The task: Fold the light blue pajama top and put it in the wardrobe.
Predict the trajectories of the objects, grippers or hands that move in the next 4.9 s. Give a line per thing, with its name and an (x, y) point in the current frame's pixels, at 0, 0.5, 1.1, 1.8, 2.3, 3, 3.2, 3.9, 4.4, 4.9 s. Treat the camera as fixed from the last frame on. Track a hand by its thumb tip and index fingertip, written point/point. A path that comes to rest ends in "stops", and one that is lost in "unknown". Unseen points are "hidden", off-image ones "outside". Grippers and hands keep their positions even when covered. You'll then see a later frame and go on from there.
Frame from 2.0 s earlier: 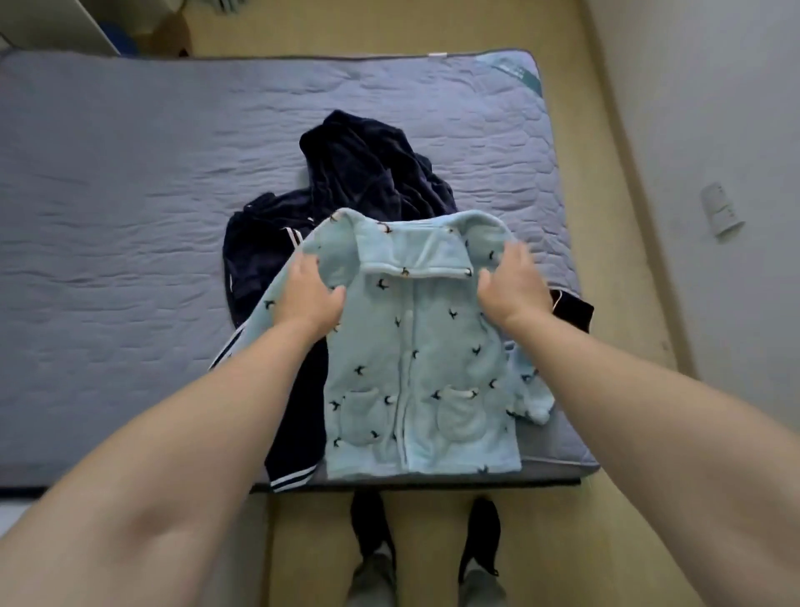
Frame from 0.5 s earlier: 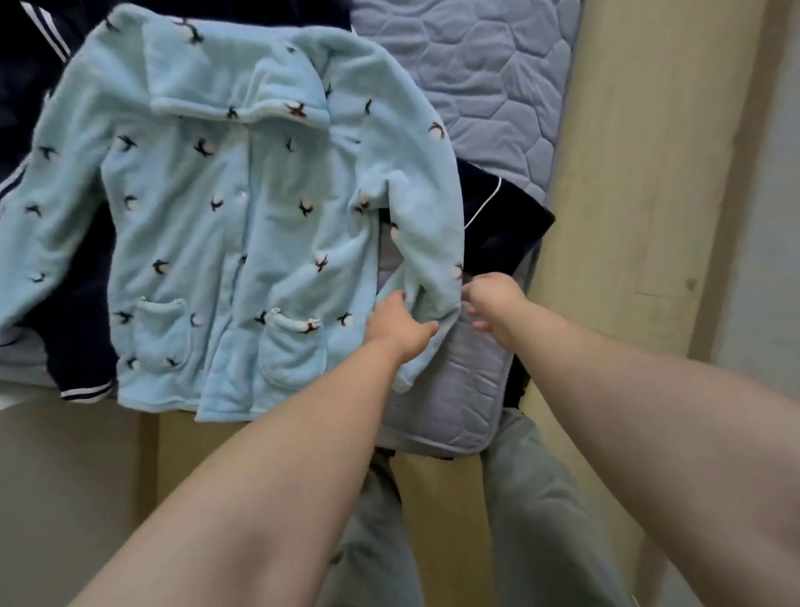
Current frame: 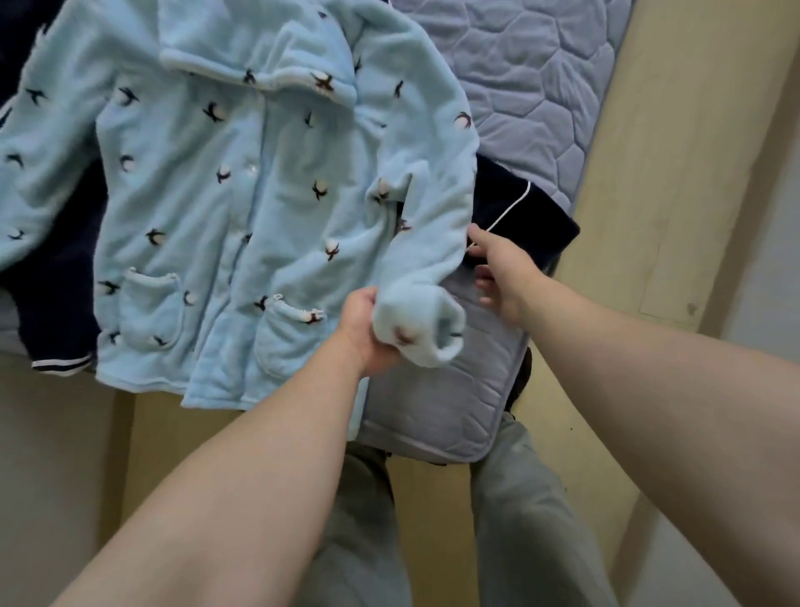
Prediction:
light blue fleece pajama top: (250, 194) (216, 210) (218, 199) (263, 118) (238, 142) (231, 174) (229, 172) (237, 153) (237, 166) (240, 186)
left hand: (397, 297)/(422, 290) (251, 345)/(274, 351) (217, 166)/(220, 170) outside (354, 107)/(332, 134) (308, 264)/(265, 255) (294, 245)/(270, 227) (377, 156)/(385, 167) (406, 192)/(409, 204) (295, 309)/(275, 284)
right hand: (464, 227)/(460, 258) (269, 237)/(295, 199) (283, 122)/(284, 91) outside (352, 22)/(374, 26) (335, 130)/(299, 91) (328, 99)/(292, 50) (343, 36)/(361, 48) (364, 70)/(353, 45) (320, 159)/(319, 156)

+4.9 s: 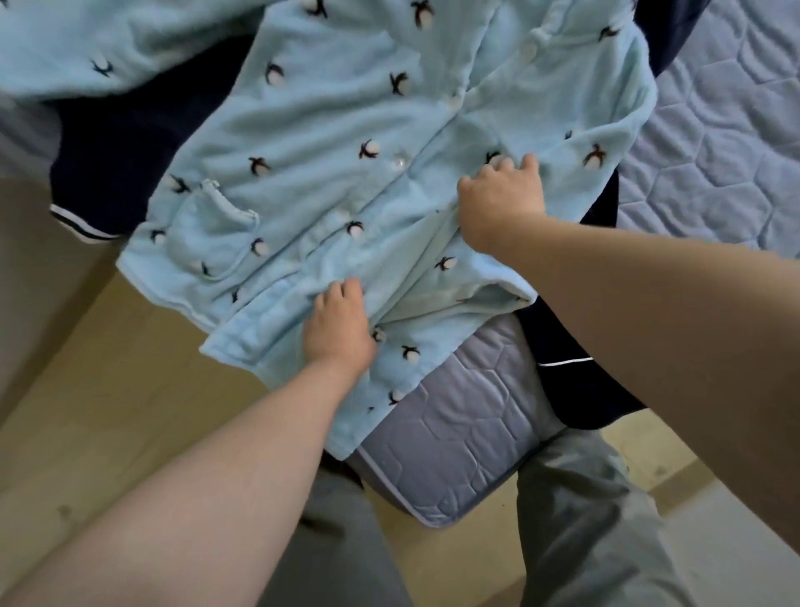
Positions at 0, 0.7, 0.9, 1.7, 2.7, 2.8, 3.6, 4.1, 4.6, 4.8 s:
light blue fleece pajama top: (381, 181) (379, 181) (369, 181) (385, 161) (387, 159) (387, 161) (376, 162) (380, 165) (380, 178) (377, 189)
left hand: (362, 328)/(356, 292) (240, 264)/(226, 267) (200, 230)/(192, 235) (206, 218)/(161, 199) (67, 50)/(96, 64) (83, 66)/(89, 61) (312, 251)/(333, 246) (385, 271)/(359, 255) (371, 311)/(363, 300) (373, 345)/(364, 331)
right hand: (477, 208)/(474, 198) (380, 224)/(389, 196) (369, 194)/(391, 198) (360, 209)/(343, 180) (288, 206)/(294, 202) (289, 202)/(294, 203) (449, 170)/(411, 224) (401, 199)/(388, 244) (396, 313)/(409, 315) (391, 358)/(399, 363)

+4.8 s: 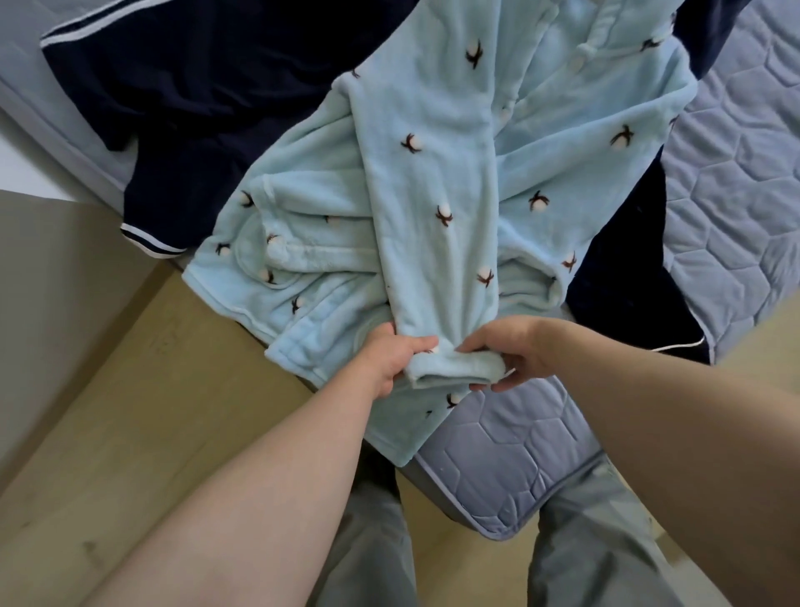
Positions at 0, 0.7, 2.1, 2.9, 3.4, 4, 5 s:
light blue fleece pajama top: (438, 194) (439, 192) (440, 198) (470, 189) (464, 176) (470, 176) (363, 251)
left hand: (438, 344)/(424, 332) (439, 370)/(412, 347) (309, 291)/(299, 286) outside outside outside (229, 232)/(231, 240)
right hand: (458, 355)/(463, 360) (493, 336)/(494, 338) (508, 333)/(537, 335) (655, 73)/(672, 92) (687, 68)/(699, 61) (640, 0)/(645, 22) (307, 366)/(339, 367)

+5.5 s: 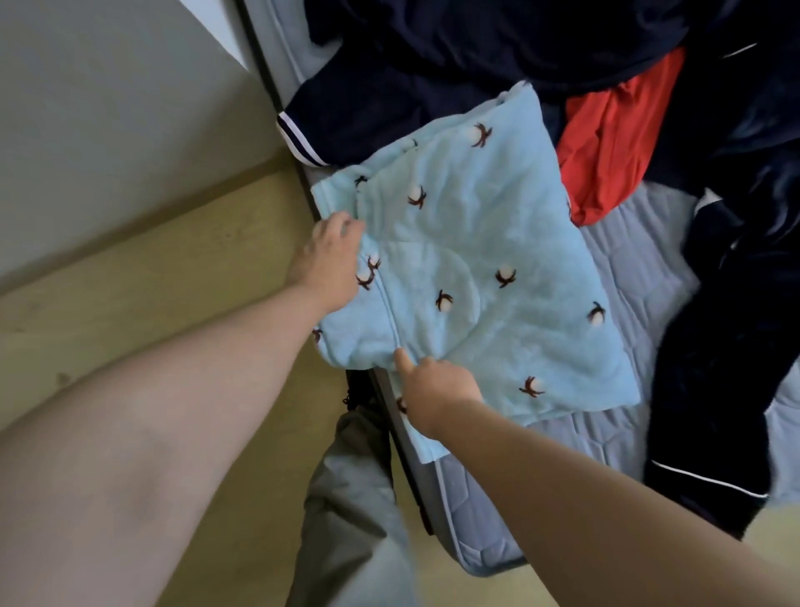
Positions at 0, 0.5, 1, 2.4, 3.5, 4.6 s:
light blue fleece pajama top: (469, 269) (471, 270) (480, 286) (505, 278) (590, 295) (510, 332)
left hand: (345, 264)/(359, 230) (406, 212)/(386, 181) (505, 121)/(484, 132) (553, 125)/(571, 58) (646, 158)/(656, 128) (463, 212)/(479, 167)
right hand: (420, 395)/(400, 345) (507, 327)/(514, 322) (569, 356)/(553, 374) (650, 359)/(683, 384) (763, 414)/(798, 412) (567, 466)/(603, 477)

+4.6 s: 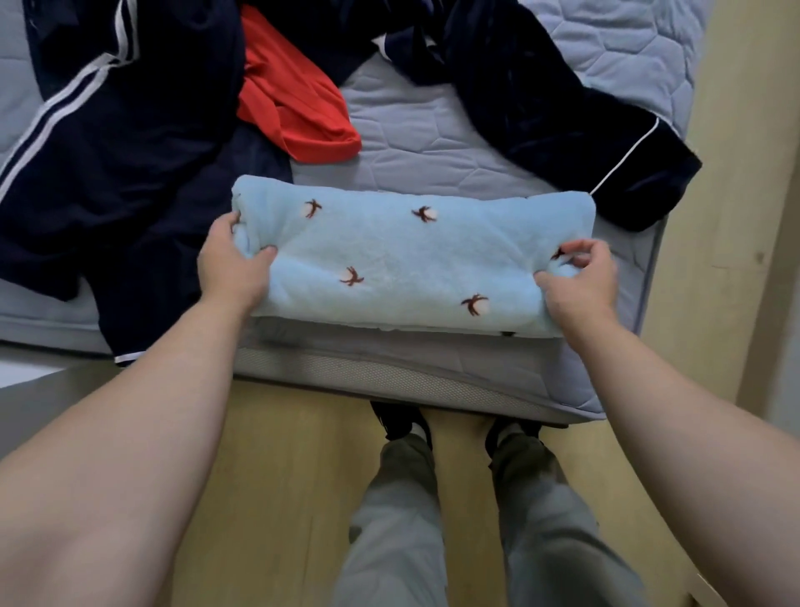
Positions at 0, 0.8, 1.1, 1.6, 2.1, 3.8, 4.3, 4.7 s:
light blue fleece pajama top: (410, 260) (410, 254) (409, 256) (440, 272) (567, 150) (398, 256) (388, 224) (410, 235)
left hand: (272, 250)/(241, 217) (391, 266)/(373, 220) (404, 261)/(376, 201) (414, 276)/(417, 238) (424, 161)/(405, 156) (357, 264)/(380, 264) (339, 210)/(340, 233) (367, 236)/(368, 230)
right hand: (540, 276)/(561, 252) (444, 246)/(470, 208) (529, 247)/(575, 238) (519, 286)/(507, 282) (661, 207)/(693, 163) (380, 227)/(385, 166) (385, 173)/(400, 115) (413, 203)/(436, 202)

